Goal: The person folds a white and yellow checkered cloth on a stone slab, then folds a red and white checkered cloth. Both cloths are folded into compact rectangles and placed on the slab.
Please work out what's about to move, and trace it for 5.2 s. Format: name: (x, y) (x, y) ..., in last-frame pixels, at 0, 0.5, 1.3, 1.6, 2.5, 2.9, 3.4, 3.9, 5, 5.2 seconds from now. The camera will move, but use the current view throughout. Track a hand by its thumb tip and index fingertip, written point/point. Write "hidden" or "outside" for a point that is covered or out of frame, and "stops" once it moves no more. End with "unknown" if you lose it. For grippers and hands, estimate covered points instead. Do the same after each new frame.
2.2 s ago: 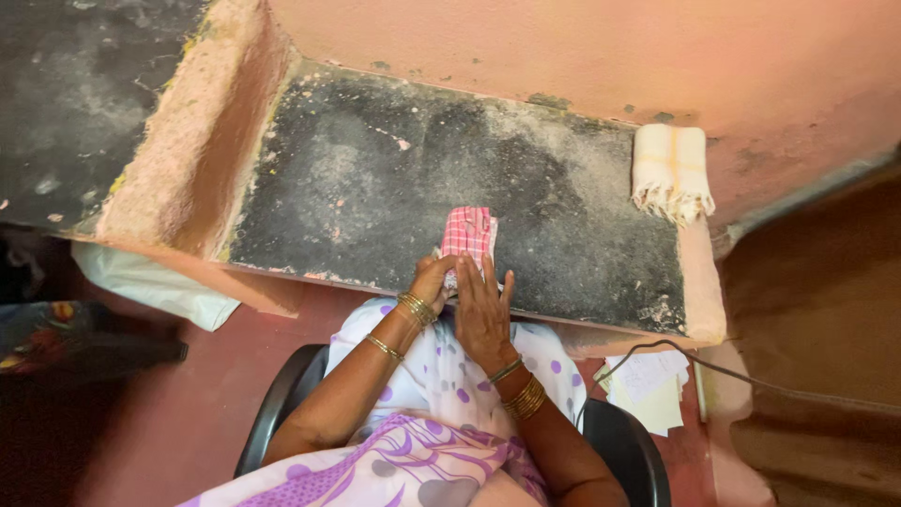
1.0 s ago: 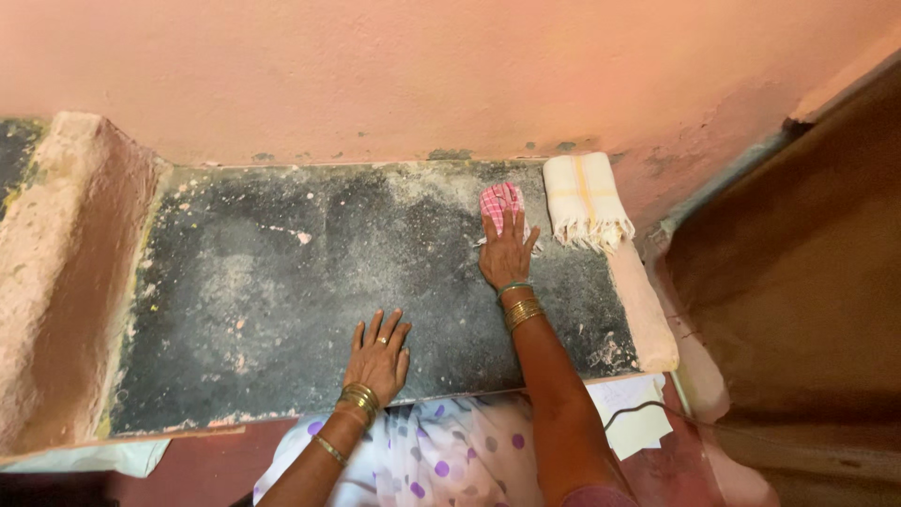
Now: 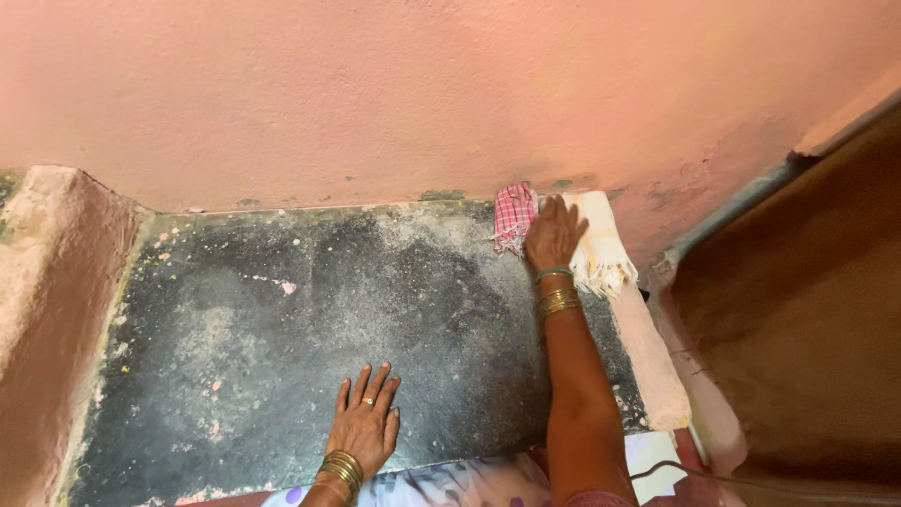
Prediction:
white and yellow checkered cloth: (595, 241) (591, 248) (397, 403) (393, 403) (359, 418) (339, 438) (294, 469) (305, 458) (370, 424) (363, 448)
left hand: (394, 412)/(396, 377) (395, 412)/(396, 377) (364, 399)/(350, 368) (341, 395)/(349, 373) (299, 418)/(264, 390) (334, 394)/(348, 384) (342, 404)/(360, 392) (357, 420)/(369, 395) (146, 367)/(144, 360) (213, 405)/(200, 386)
right hand: (533, 218)/(549, 199) (568, 272)/(589, 257) (409, 420)/(425, 383) (437, 395)/(454, 375) (447, 385)/(458, 371) (371, 438)/(369, 423) (359, 452)/(379, 405) (381, 412)/(383, 412) (580, 320)/(584, 310) (516, 369)/(518, 354)

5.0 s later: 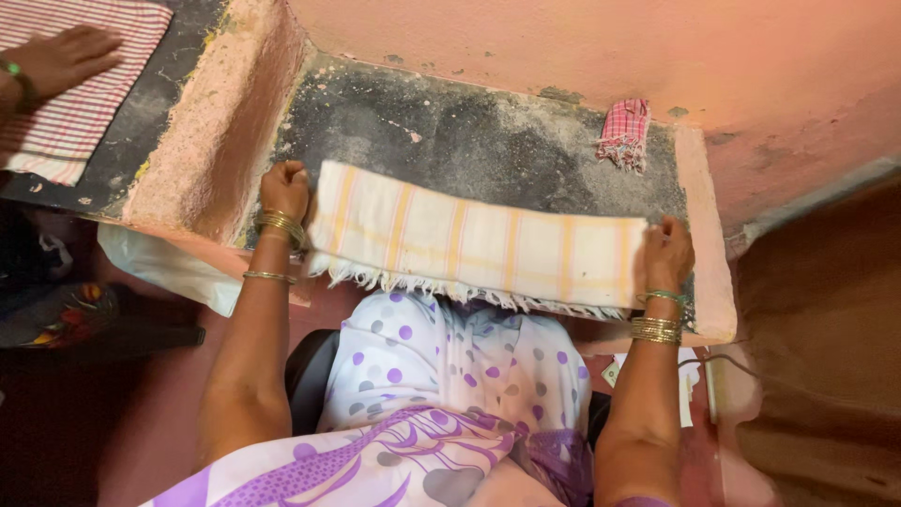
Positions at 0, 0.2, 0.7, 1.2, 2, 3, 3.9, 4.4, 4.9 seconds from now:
white and yellow checkered cloth: (473, 244) (467, 256) (466, 252) (468, 251) (474, 255) (457, 223) (458, 230) (485, 180) (559, 26)
left hand: (306, 169)/(303, 164) (351, 208)/(343, 192) (412, 265)/(419, 249) (413, 210)/(417, 203) (324, 195)/(324, 191) (388, 279)/(399, 257) (346, 238)/(343, 234) (352, 151)/(351, 144) outside
right hand: (656, 227)/(662, 221) (588, 251)/(592, 241) (514, 287)/(513, 267) (557, 281)/(560, 265) (642, 245)/(644, 244) (525, 306)/(523, 276) (578, 276)/(578, 258) (666, 88)/(625, 97) outside

